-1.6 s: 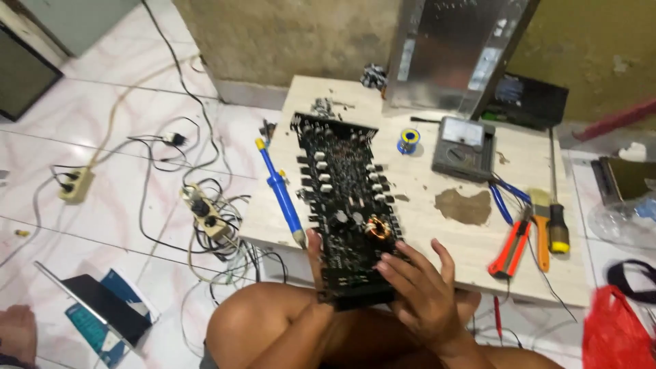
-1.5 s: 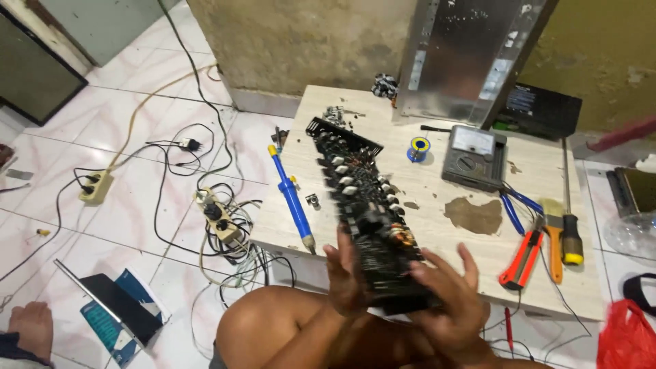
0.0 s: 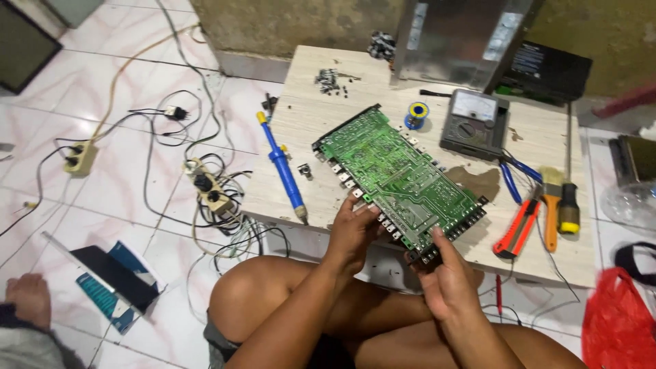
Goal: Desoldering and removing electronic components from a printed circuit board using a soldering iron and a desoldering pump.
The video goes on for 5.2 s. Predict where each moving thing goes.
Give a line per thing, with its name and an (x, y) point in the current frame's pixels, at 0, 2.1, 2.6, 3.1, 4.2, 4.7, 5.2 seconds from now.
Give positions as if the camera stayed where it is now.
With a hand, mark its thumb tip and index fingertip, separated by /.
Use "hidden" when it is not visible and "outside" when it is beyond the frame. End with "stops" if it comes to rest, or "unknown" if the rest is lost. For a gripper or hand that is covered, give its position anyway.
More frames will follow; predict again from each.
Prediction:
green circuit board: (398, 184) (388, 167) stops
light blue soldering iron: (270, 107) (259, 109) (188, 78) (444, 229) (538, 243) (472, 220) (465, 209)
blue and yellow desoldering pump: (282, 167) (282, 167) (282, 167) (282, 167) (282, 167) (293, 160) (254, 161)
left hand: (375, 211)/(363, 189) (259, 122)/(257, 126) (193, 95)/(204, 90) (423, 263)/(426, 246) (366, 322)/(365, 283) (317, 180)/(285, 170) (276, 185)/(256, 177)

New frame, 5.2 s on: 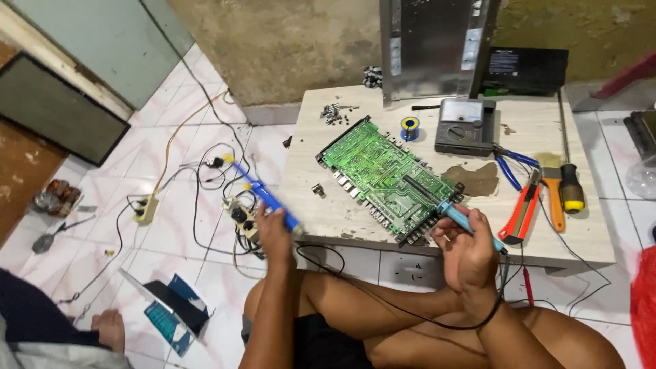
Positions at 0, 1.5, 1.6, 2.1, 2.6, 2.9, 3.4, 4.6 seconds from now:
light blue soldering iron: (451, 211) (489, 225) (470, 237) (478, 253) (512, 209) (511, 215) (509, 218) (422, 214)
blue and yellow desoldering pump: (262, 195) (376, 292) (386, 302) (438, 308) (397, 248) (380, 241) (367, 235) (298, 173)
left hand: (279, 212)/(264, 207) (378, 335)/(365, 280) (393, 347)/(376, 287) (458, 332)/(443, 296) (394, 266)/(384, 245) (382, 260)/(368, 237) (372, 255)/(359, 238) (280, 173)/(299, 157)
right hand: (478, 213)/(459, 206) (520, 240)/(501, 226) (513, 247)/(497, 233) (510, 270)/(501, 252) (531, 217)/(528, 211) (532, 219)/(524, 218) (531, 230)/(527, 220) (432, 212)/(428, 210)

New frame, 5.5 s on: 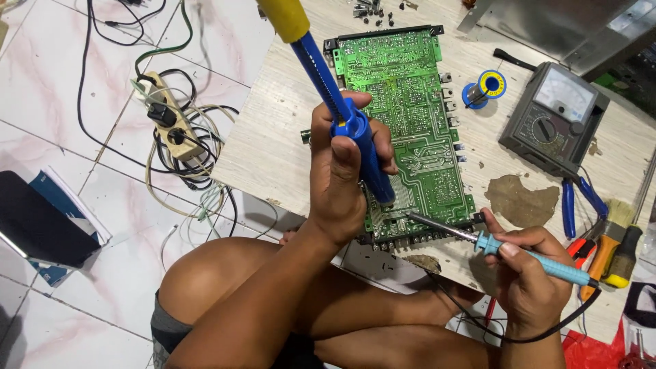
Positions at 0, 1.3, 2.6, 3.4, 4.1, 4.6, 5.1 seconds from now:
blue and yellow desoldering pump: (348, 121) (357, 122) (365, 132) (353, 126) (372, 143) (383, 149) (391, 158)
left hand: (338, 144)/(365, 101) (347, 145)/(373, 103) (361, 150)/(382, 106) (350, 151)/(372, 105) (364, 168)/(386, 118) (381, 175)/(395, 122) (397, 189)/(405, 133)

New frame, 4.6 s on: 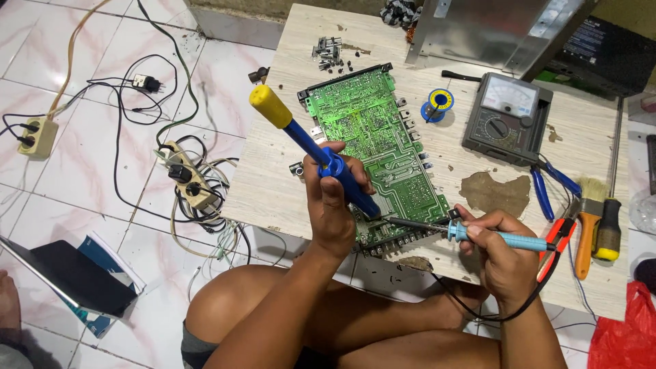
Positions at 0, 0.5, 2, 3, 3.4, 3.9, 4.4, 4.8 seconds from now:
light blue soldering iron: (464, 233) (462, 232) (567, 197) (492, 260) (491, 258) (526, 251) (506, 266) (499, 267)
blue and yellow desoldering pump: (331, 166) (336, 171) (422, 271) (353, 207) (360, 212) (357, 211) (364, 218) (363, 220)
left hand: (326, 184)/(342, 146) (338, 192)/(349, 152) (424, 297)/(415, 254) (303, 180)/(346, 185) (307, 183)/(355, 184) (310, 180)/(353, 182) (308, 183)/(353, 190) (311, 183)/(354, 191)
right hand: (476, 233)/(475, 232) (476, 231)/(474, 233) (606, 253)/(589, 247) (447, 298)/(489, 286) (453, 310)/(496, 285) (489, 276)/(518, 276) (461, 308)/(512, 296) (463, 309)/(508, 296)

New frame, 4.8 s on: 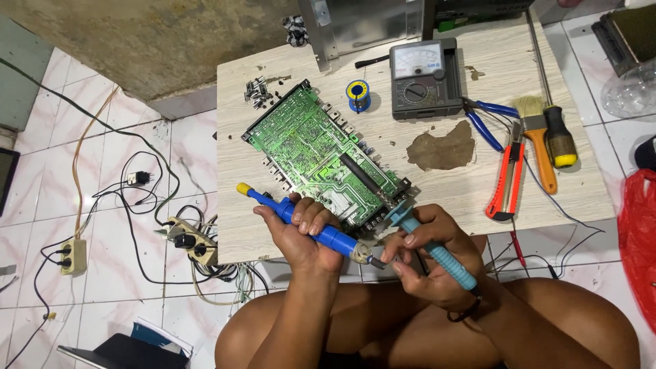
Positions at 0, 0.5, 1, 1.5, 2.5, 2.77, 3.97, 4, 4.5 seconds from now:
green circuit board: (324, 160) (324, 160) (324, 160) (324, 160) (324, 160) (324, 160) (319, 168) (321, 170) (314, 170)
light blue soldering iron: (407, 219) (401, 224) (405, 215) (401, 215) (406, 222) (426, 184) (382, 223) (380, 224) (387, 212)
blue and yellow desoldering pump: (305, 222) (310, 220) (310, 221) (298, 220) (201, 221) (169, 206) (237, 185) (236, 183) (183, 200)
left hand: (249, 210)/(285, 202) (258, 205)/(293, 200) (257, 204)/(292, 199) (245, 214)/(280, 200) (167, 220)/(195, 206) (176, 190)/(183, 193) (249, 179)/(248, 180) (250, 178)/(250, 179) (192, 188)/(196, 184)
right hand: (397, 267)/(413, 242) (395, 272)/(408, 250) (400, 274)/(416, 238) (396, 265)/(408, 233) (413, 265)/(411, 239) (441, 196)/(443, 179) (399, 222)/(390, 212) (397, 224)/(388, 214) (396, 213)/(393, 206)

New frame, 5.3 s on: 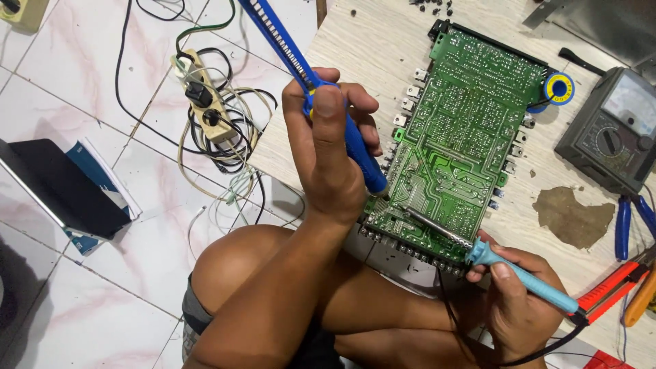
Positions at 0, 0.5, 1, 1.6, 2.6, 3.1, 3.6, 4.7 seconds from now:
light blue soldering iron: (486, 255) (482, 252) (482, 250) (483, 247) (490, 243) stops
blue and yellow desoldering pump: (321, 100) (318, 98) (314, 95) (311, 99) (319, 154) (319, 154) (325, 154) (330, 156)
left hand: (320, 96)/(333, 75) (313, 98)/(330, 75) (312, 97)/(329, 72) (306, 104)/(323, 73) (310, 189)/(321, 120) (312, 185)/(322, 120) (316, 187)/(328, 120) (330, 194)/(337, 121)
right hand: (501, 265)/(502, 256) (498, 264)/(497, 250) (497, 261)/(497, 248) (495, 258)/(497, 245) (500, 256)/(500, 241) stops

